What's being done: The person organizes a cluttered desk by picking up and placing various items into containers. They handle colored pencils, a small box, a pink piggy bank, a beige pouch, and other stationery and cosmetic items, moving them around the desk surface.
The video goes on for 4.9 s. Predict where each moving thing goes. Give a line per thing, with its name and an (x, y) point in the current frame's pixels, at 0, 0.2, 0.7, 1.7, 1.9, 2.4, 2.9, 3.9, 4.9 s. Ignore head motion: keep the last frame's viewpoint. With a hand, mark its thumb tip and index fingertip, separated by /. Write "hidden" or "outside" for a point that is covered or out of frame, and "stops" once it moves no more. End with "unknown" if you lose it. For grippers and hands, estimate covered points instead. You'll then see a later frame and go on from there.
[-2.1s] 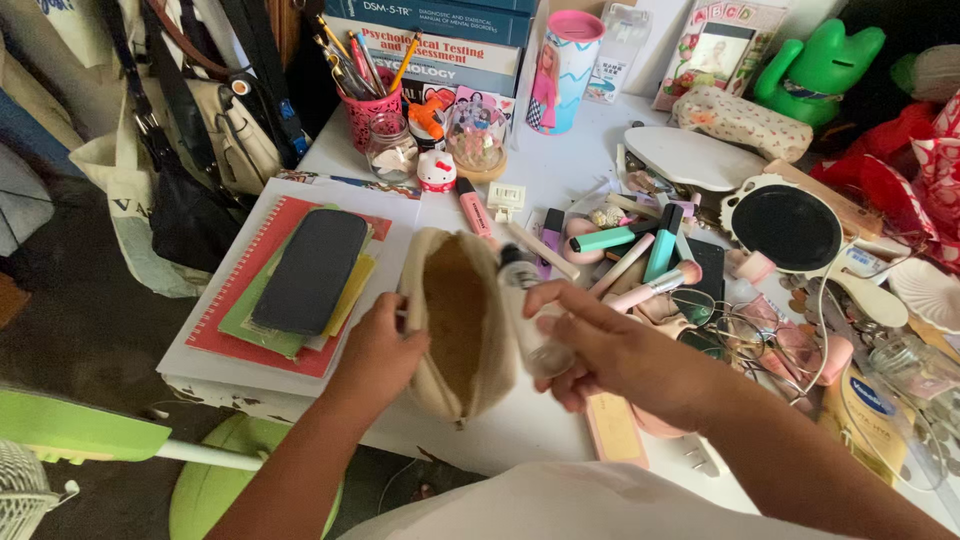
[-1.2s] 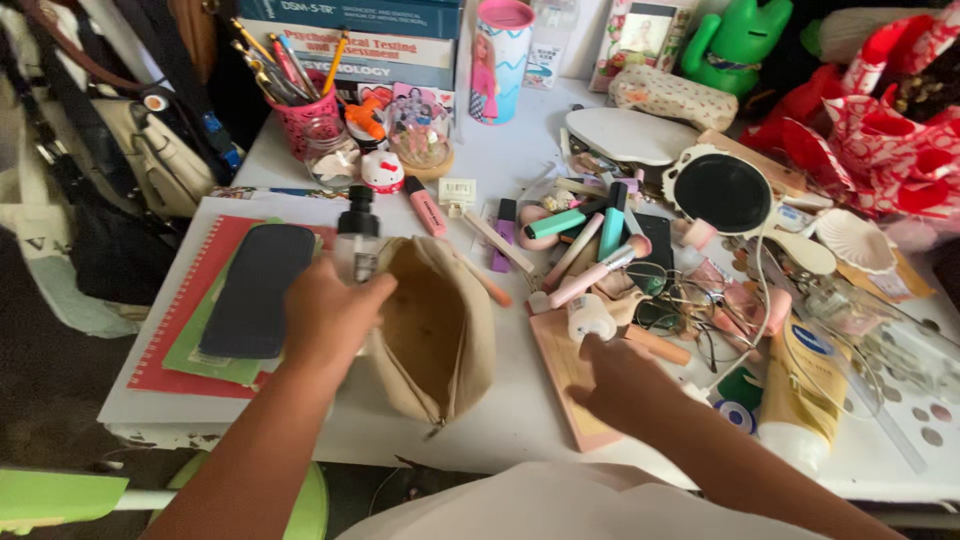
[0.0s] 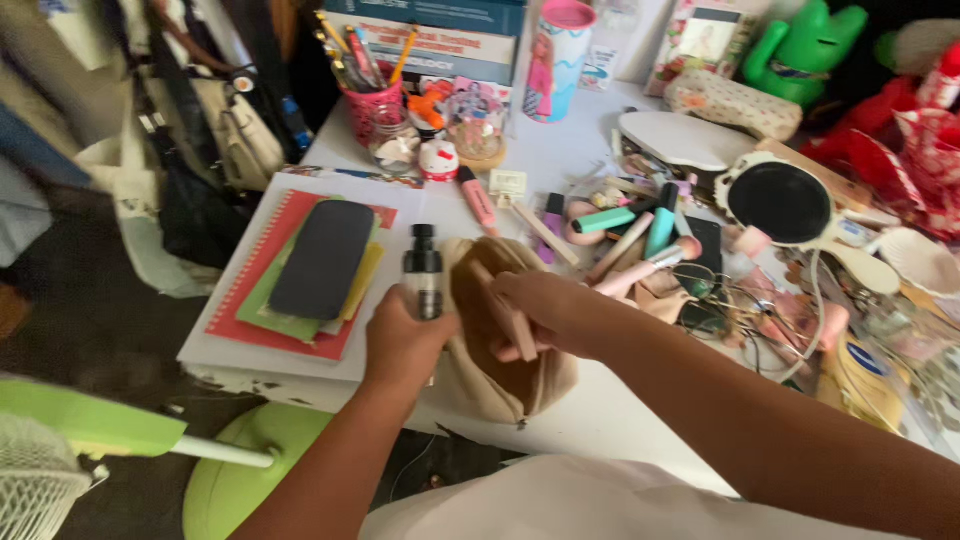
beige zip pouch: (510, 333) (510, 333) (510, 333) (506, 321) (503, 313) (520, 309) (517, 296) (521, 314) (529, 309)
clear spray bottle with black cap: (423, 279) (419, 284) (418, 288) (426, 287) (428, 280) (439, 231) (507, 292) (519, 290) (519, 290)
flat peach makeup palette: (507, 312) (470, 317) (503, 306) stops
pink makeup brush: (648, 266) (648, 266) (648, 266) (525, 404) (520, 370) (512, 303) hidden hidden hidden
beige foundation tube: (629, 256) (629, 256) (629, 256) (629, 256) (629, 256) (629, 256) (629, 256) (629, 256) (609, 293)
left hand: (455, 320)/(432, 308) (450, 322)/(426, 312) (444, 327)/(428, 317) (452, 322)/(438, 313) (452, 319)/(440, 311) (475, 250)/(448, 260) (518, 290)/(491, 297) (537, 409)/(513, 376) (512, 320)/(504, 311)
right hand: (493, 280)/(488, 297) (478, 342)/(480, 321) (581, 263)/(580, 247) (511, 389)/(514, 395) (525, 338)/(514, 322) (542, 341)/(525, 293) (565, 301)/(569, 273) (578, 313)/(581, 307) (586, 289)/(587, 275)

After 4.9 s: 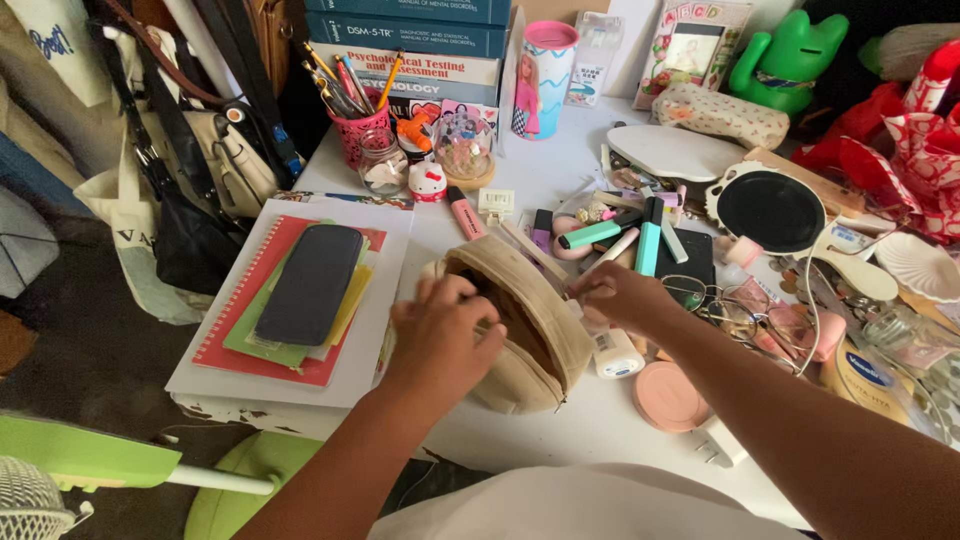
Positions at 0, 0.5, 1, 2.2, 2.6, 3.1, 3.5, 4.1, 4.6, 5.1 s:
beige zip pouch: (510, 322) (505, 318) (497, 318) (501, 318) (501, 319) (500, 343) stops
beige foundation tube: (600, 305) (626, 280) (481, 325) (468, 318) stops
folding red and cream paper card: hidden hidden hidden (584, 292) (586, 252) (594, 212) (598, 215) (599, 231) (568, 234) (556, 253)
left hand: (500, 333)/(492, 324) (461, 337)/(449, 325) (457, 351)/(433, 300) (443, 334)/(436, 287) (449, 316)/(433, 277) (569, 228)/(575, 243) (565, 238)/(580, 251) (580, 253)/(577, 269) (585, 259)/(585, 273) (544, 262)/(549, 276)
right hand: (579, 301)/(580, 287) (649, 289)/(642, 276) (492, 331)/(500, 324) (599, 330)/(578, 281) (599, 245)/(606, 238) (631, 168)/(644, 185) (652, 173)/(623, 203) (625, 191)/(608, 227) (575, 217)/(561, 236) (562, 250)/(549, 245)

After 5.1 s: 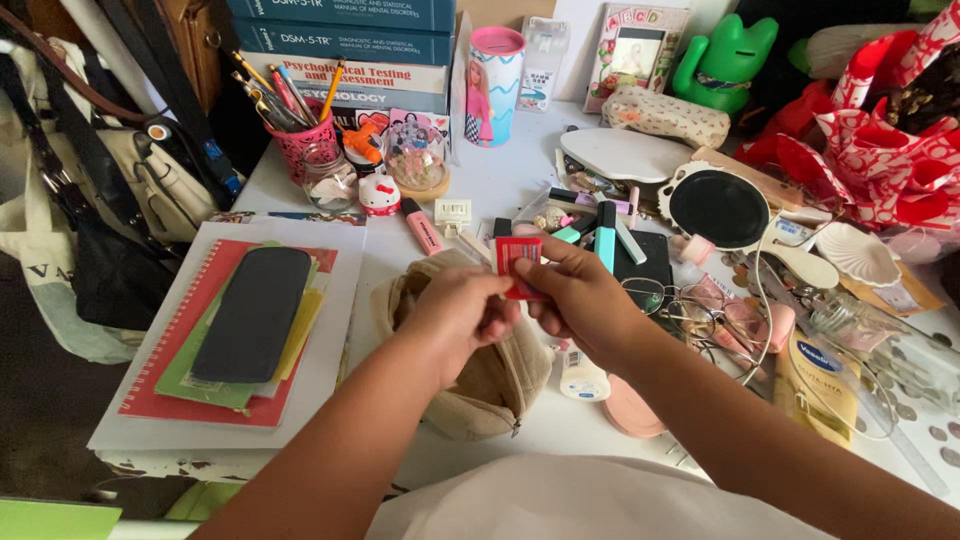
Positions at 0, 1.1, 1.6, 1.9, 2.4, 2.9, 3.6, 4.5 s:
folding red and cream paper card: (519, 266) (509, 308) (439, 238) (382, 269) stops
slim pale pink cosmetic tube: (603, 301) (603, 301) (603, 301) (603, 301) (603, 301) (603, 301) (566, 234) (586, 209)
left hand: (508, 276)/(514, 291) (513, 255)/(522, 287) (436, 214)/(445, 230) (377, 245)/(374, 266) (399, 274)/(363, 293) (411, 298)/(404, 308) (422, 312)/(413, 307) (411, 332)/(406, 311)
right hand: (525, 264)/(511, 259) (516, 279)/(508, 306) (517, 250)/(505, 258) (587, 253)/(614, 222) (607, 242)/(631, 247) (636, 252)/(646, 259) (542, 329)/(554, 321) (571, 310)/(580, 298)

